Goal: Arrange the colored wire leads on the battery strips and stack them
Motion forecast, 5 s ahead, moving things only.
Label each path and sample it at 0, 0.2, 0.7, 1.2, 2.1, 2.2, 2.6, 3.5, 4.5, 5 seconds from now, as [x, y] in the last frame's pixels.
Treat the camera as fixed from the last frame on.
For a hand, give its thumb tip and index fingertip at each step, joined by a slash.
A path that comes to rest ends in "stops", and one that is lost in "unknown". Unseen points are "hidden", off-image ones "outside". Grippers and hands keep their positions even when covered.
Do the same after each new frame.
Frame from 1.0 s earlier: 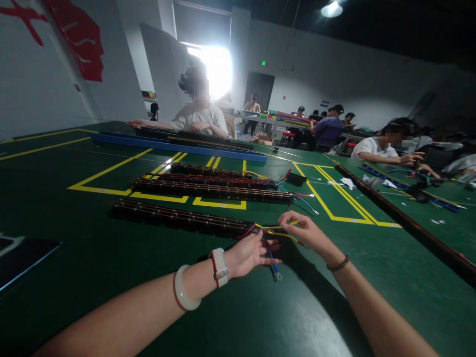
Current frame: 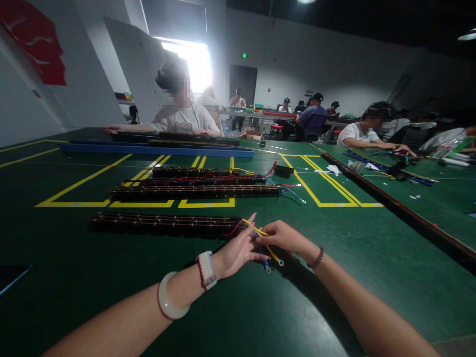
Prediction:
black battery strip with colored wire leads: [170, 225] [169, 222] [161, 225] [161, 225] [163, 224] [163, 224] [162, 224] [163, 223] [156, 225] [158, 226]
left hand: [255, 224]/[256, 215] [258, 230]/[266, 229] [254, 227]/[258, 230] [254, 229]/[258, 232] [253, 228]/[256, 238] [253, 228]/[256, 238] [253, 227]/[263, 235] [251, 223]/[257, 235] stops
right hand: [259, 241]/[262, 245] [261, 232]/[263, 239] [260, 236]/[255, 234] [257, 233]/[262, 236] [266, 221]/[277, 229] [264, 221]/[276, 228] [265, 223]/[269, 223] [256, 247]/[251, 244] [217, 214]/[217, 213] [221, 206]/[220, 203]

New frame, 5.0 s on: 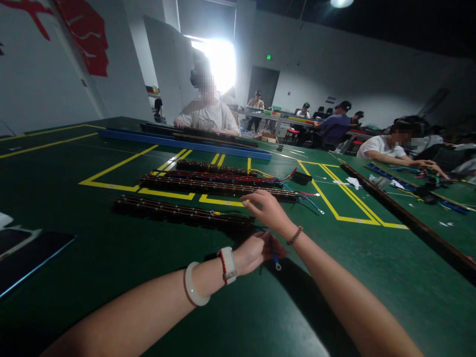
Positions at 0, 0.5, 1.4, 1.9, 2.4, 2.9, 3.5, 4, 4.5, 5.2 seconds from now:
left hand: [273, 235]/[278, 240] [274, 234]/[278, 241] [267, 244]/[258, 250] [246, 217]/[248, 216] [272, 246]/[272, 239] [276, 241]/[271, 247] [274, 231]/[275, 238] [277, 222]/[273, 235] [273, 224]/[275, 232] [270, 225]/[278, 232]
right hand: [244, 206]/[242, 202] [277, 227]/[275, 227] [278, 228]/[276, 227] [278, 229]/[275, 229] [278, 230]/[276, 231] [272, 243]/[275, 238] [277, 233]/[271, 233] [274, 239]/[269, 237] [280, 226]/[281, 231] [279, 246]/[283, 246]

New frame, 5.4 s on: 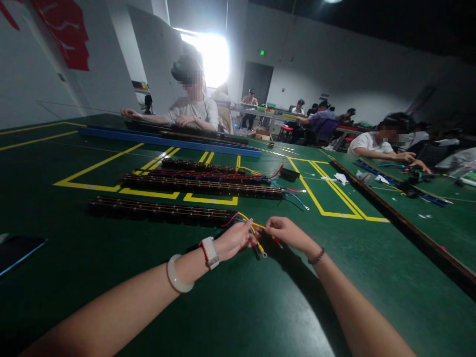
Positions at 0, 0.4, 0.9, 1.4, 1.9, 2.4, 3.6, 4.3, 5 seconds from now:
left hand: [253, 221]/[259, 231] [253, 222]/[260, 233] [254, 223]/[261, 232] [254, 223]/[256, 229] [256, 224]/[261, 232] [255, 227]/[257, 235] [247, 242]/[238, 249] [247, 242]/[235, 250] [249, 246]/[241, 253]
right hand: [265, 230]/[267, 234] [268, 217]/[271, 220] [264, 228]/[260, 221] [261, 237]/[252, 234] [249, 211]/[246, 207] [217, 212]/[217, 208] [261, 222]/[258, 221] [259, 226]/[256, 225] [252, 243]/[255, 234]

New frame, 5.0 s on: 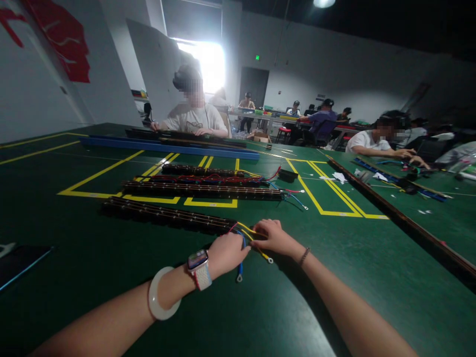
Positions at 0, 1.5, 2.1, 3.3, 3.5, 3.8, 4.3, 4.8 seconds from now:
black battery strip with colored wire leads: [174, 217] [167, 215] [167, 216] [168, 215] [168, 215] [168, 216] [167, 216] [165, 215]
left hand: [249, 247]/[241, 254] [250, 226]/[256, 232] [250, 226]/[253, 232] [248, 227]/[256, 235] [248, 226]/[256, 233] [249, 227]/[258, 229] [248, 232]/[258, 235] [251, 235]/[259, 236]
right hand: [252, 244]/[255, 235] [252, 232]/[251, 238] [258, 241]/[246, 240] [267, 226]/[256, 220] [265, 228]/[255, 225] [257, 236]/[246, 229] [253, 227]/[245, 224] [216, 214]/[218, 214]

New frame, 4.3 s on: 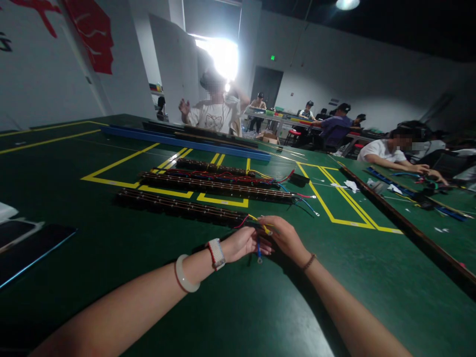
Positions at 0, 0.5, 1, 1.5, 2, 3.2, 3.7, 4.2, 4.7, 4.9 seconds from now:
left hand: [260, 232]/[270, 236] [264, 236]/[271, 237] [265, 234]/[272, 234] [265, 233]/[265, 239] [252, 240]/[245, 244] [243, 214]/[241, 219] [255, 224]/[247, 230] [260, 238]/[253, 240] [264, 236]/[263, 239] [266, 237]/[268, 240]
right hand: [266, 228]/[258, 224] [230, 212]/[232, 212] [234, 214]/[232, 208] [266, 227]/[263, 223] [267, 226]/[263, 225] [267, 227]/[263, 226] [267, 227]/[263, 226] [267, 229]/[263, 228] [265, 237]/[265, 235] [268, 234]/[265, 232]

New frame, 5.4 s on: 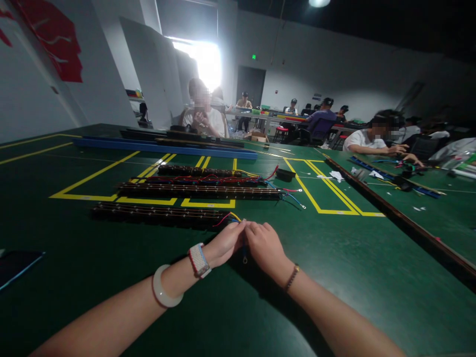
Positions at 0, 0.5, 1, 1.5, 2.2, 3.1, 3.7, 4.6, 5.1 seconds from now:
left hand: [249, 222]/[255, 225] [247, 225]/[251, 229] [248, 225]/[252, 232] [247, 226]/[252, 235] [247, 225]/[252, 229] [248, 231]/[257, 230] [249, 232]/[253, 234] [238, 245]/[229, 247] [227, 229]/[224, 233]
right hand: [249, 236]/[243, 231] [248, 229]/[251, 235] [251, 234]/[258, 243] [259, 223]/[266, 229] [248, 243]/[241, 238] [213, 214]/[215, 213] [244, 212]/[242, 209] [253, 226]/[254, 226] [252, 227]/[253, 227]

